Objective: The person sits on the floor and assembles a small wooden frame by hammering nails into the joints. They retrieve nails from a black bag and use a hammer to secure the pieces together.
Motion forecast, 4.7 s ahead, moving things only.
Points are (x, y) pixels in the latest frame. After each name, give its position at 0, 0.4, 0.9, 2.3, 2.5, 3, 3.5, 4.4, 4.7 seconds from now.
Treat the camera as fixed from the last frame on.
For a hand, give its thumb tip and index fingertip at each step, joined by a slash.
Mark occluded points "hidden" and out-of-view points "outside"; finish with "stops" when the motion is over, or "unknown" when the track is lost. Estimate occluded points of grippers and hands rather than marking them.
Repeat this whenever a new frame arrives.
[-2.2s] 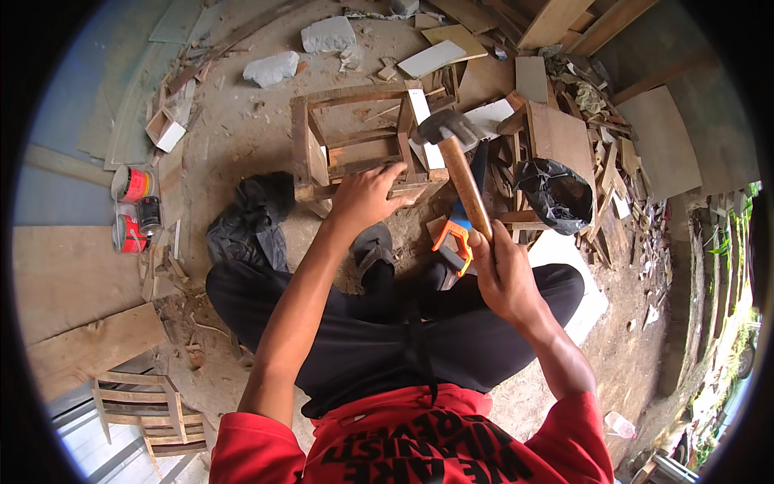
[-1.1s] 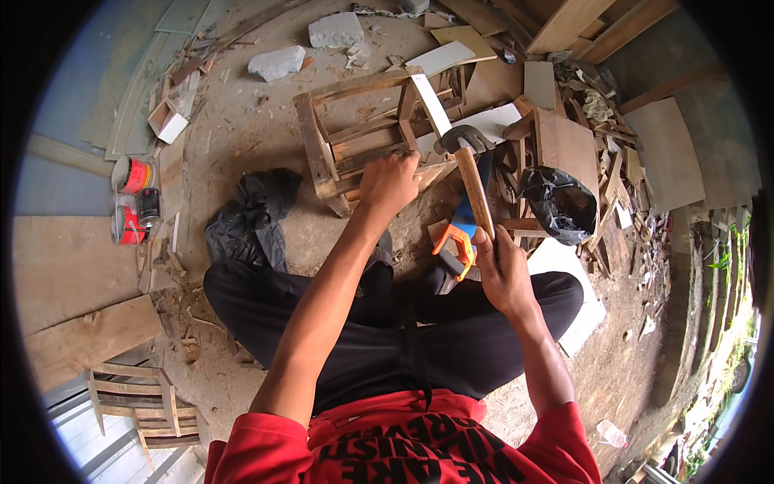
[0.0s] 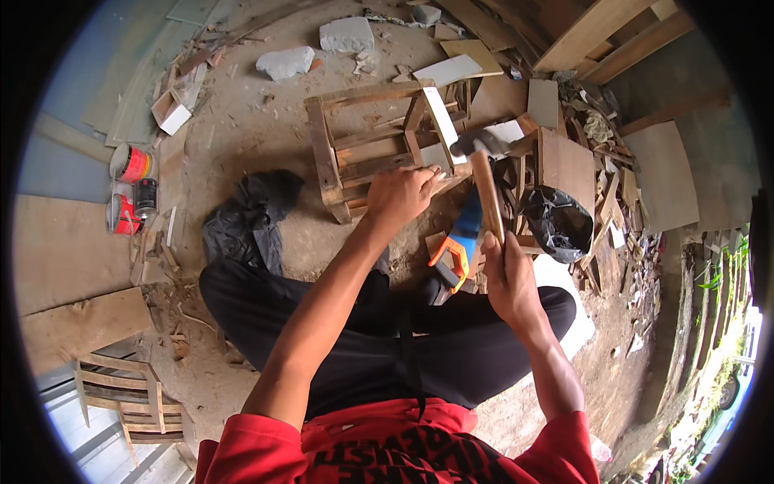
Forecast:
claw hammer with wooden handle: (487, 194) (465, 198) (475, 200) (545, 164) (490, 199) (475, 195) (487, 193) (478, 203) (476, 197)
left hand: (438, 176)/(431, 175) (433, 185)/(421, 167) (432, 185)/(420, 172) (434, 179)/(416, 172) (438, 183)/(421, 176) (429, 184)/(421, 170) (425, 183)/(418, 169) (422, 183)/(414, 171) (420, 186)/(417, 165)
right hand: (484, 240)/(492, 248) (472, 237)/(478, 250) (482, 242)/(487, 254) (529, 236)/(507, 244) (491, 247)/(492, 249) (483, 235)/(486, 253) (489, 235)/(487, 253) (482, 244)/(483, 259) (483, 235)/(481, 253)

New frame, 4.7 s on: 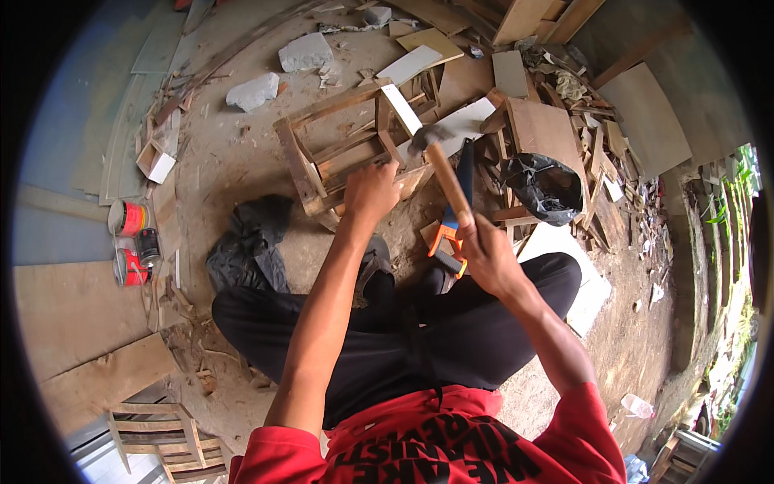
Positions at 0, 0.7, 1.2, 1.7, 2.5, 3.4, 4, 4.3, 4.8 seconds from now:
small wooden frame with white panel: (353, 151) (357, 153) (358, 152) (352, 151) (348, 149) (348, 153) (348, 175) (343, 193) (326, 193)
claw hammer with wooden handle: (449, 184) (446, 192) (440, 202) (450, 171) (443, 192) (458, 233) (446, 259) stops
left hand: (398, 185)/(392, 166) (400, 186)/(390, 172) (396, 190)/(382, 185) (393, 187)/(376, 180) (395, 186)/(377, 181) (398, 174)/(381, 161) (274, 179)/(274, 177) (270, 206)/(272, 205) (257, 231)/(258, 226)
right hand: (463, 219)/(466, 237) (452, 232)/(461, 241) (456, 238)/(467, 239) (464, 218)/(469, 230) (449, 230)/(461, 243) (459, 248)/(465, 251) (395, 182)/(421, 135) (387, 193)/(414, 136) (372, 187)/(388, 139)

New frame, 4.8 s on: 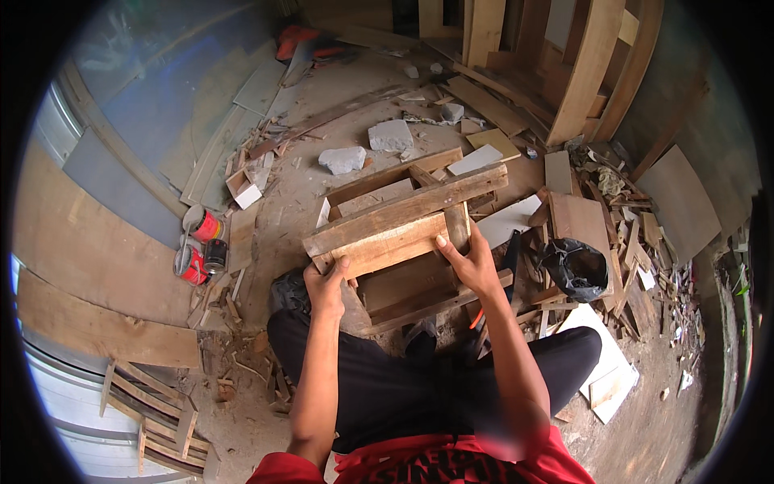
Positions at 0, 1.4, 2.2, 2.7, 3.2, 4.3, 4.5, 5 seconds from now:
claw hammer with wooden handle: (485, 331) (485, 331) (485, 331) (485, 331) (485, 331) (492, 321) (487, 306) (413, 279)
left hand: (345, 254)/(344, 253) (367, 278)/(348, 281) (386, 281)/(371, 275) (388, 282)/(373, 274) (366, 285)/(361, 284) (374, 270)/(376, 274) (373, 271)/(375, 274) (376, 271)/(358, 282)
right hand: (438, 240)/(453, 211) (455, 220)/(463, 223) (408, 295)/(414, 287) (396, 277)/(396, 280) (400, 268)/(399, 280) (473, 330)/(488, 324) (479, 317)/(486, 321) (421, 313)/(431, 315)

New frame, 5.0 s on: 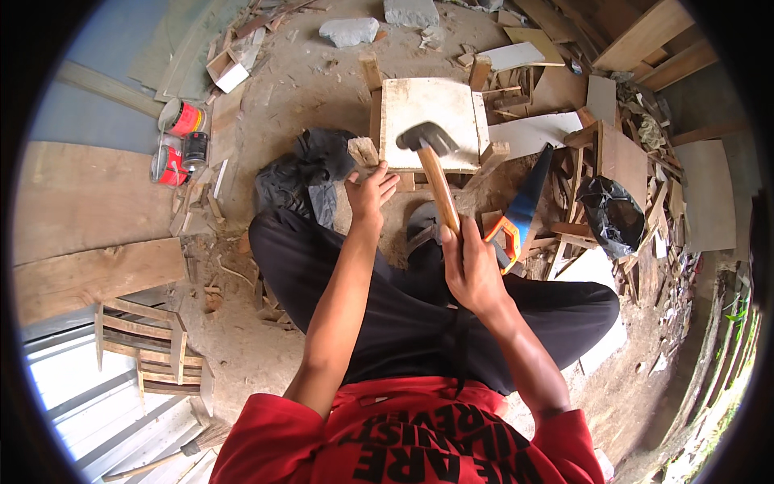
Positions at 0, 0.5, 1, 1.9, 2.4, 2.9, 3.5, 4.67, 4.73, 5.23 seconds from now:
claw hammer with wooden handle: (440, 190) (429, 195) (481, 230) (507, 243) stops
left hand: (384, 163)/(360, 173) (386, 164)/(362, 170) (385, 165)/(367, 171) (445, 201)/(441, 200) (472, 204)/(472, 205) (459, 181)/(459, 176) (596, 226)/(601, 210) (589, 219)/(597, 199) (589, 221)/(597, 203) (586, 221)/(594, 211)
right hand: (443, 235)/(454, 237) (438, 224)/(452, 220) (496, 246)/(509, 244) (518, 210)/(520, 202) (582, 207)/(577, 217) (581, 205)/(581, 206) (600, 225)/(608, 210) (609, 220)/(617, 216) (608, 222)/(618, 217) (602, 219)/(606, 212)

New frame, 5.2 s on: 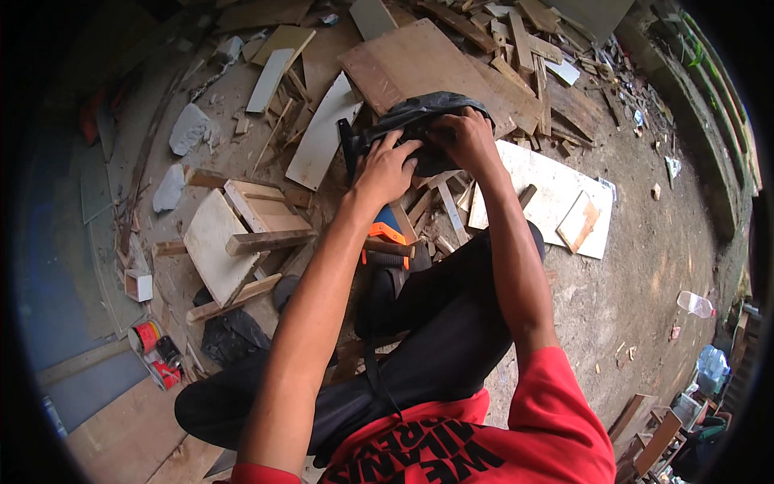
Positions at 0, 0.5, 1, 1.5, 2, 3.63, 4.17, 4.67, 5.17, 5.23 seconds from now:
left hand: (413, 162)/(416, 142) (412, 164)/(415, 141) (413, 162)/(413, 138) (417, 158)/(412, 129) (426, 158)/(420, 132) (278, 286)/(280, 275) (261, 285)/(261, 270) (253, 283)/(256, 271) stops
right hand: (435, 136)/(434, 124) (436, 135)/(434, 123) (423, 102)/(426, 100) (454, 110)/(450, 100) (450, 145)/(453, 134) (250, 288)/(244, 283) (250, 276)/(244, 276) stops

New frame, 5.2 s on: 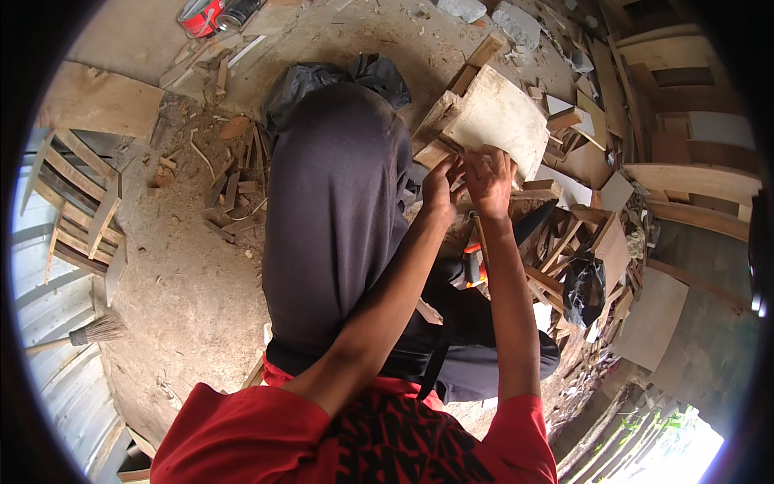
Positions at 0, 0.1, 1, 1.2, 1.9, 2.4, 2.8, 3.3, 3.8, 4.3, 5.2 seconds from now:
small wooden frame with white panel: (490, 121) (490, 121) (490, 121) (490, 121) (479, 123) (491, 128) (496, 130) (494, 130) (495, 131) (495, 131) (603, 231)
claw hammer with wooden handle: (484, 265) (484, 265) (484, 265) (484, 265) (481, 234) (481, 169) (476, 167) (495, 161) (487, 164) (520, 256) (577, 315)
left hand: (452, 156)/(457, 153) (452, 156)/(456, 152) (528, 225)/(531, 221) (541, 231)/(543, 228) (415, 152)/(412, 151) (420, 148)/(432, 149) (424, 148)/(434, 148) (424, 148)/(435, 149) (424, 147)/(434, 148) (431, 142)/(432, 147) (610, 286)/(607, 279)
right hand: (469, 159)/(469, 152) (468, 158)/(469, 151) (585, 305)/(583, 304) (590, 293)/(592, 297) (474, 256)/(482, 253) (468, 217)/(476, 221) (470, 211)/(481, 212) (480, 203)/(487, 206) (474, 203)/(484, 209) (511, 269)/(521, 271) (589, 311)/(591, 311)

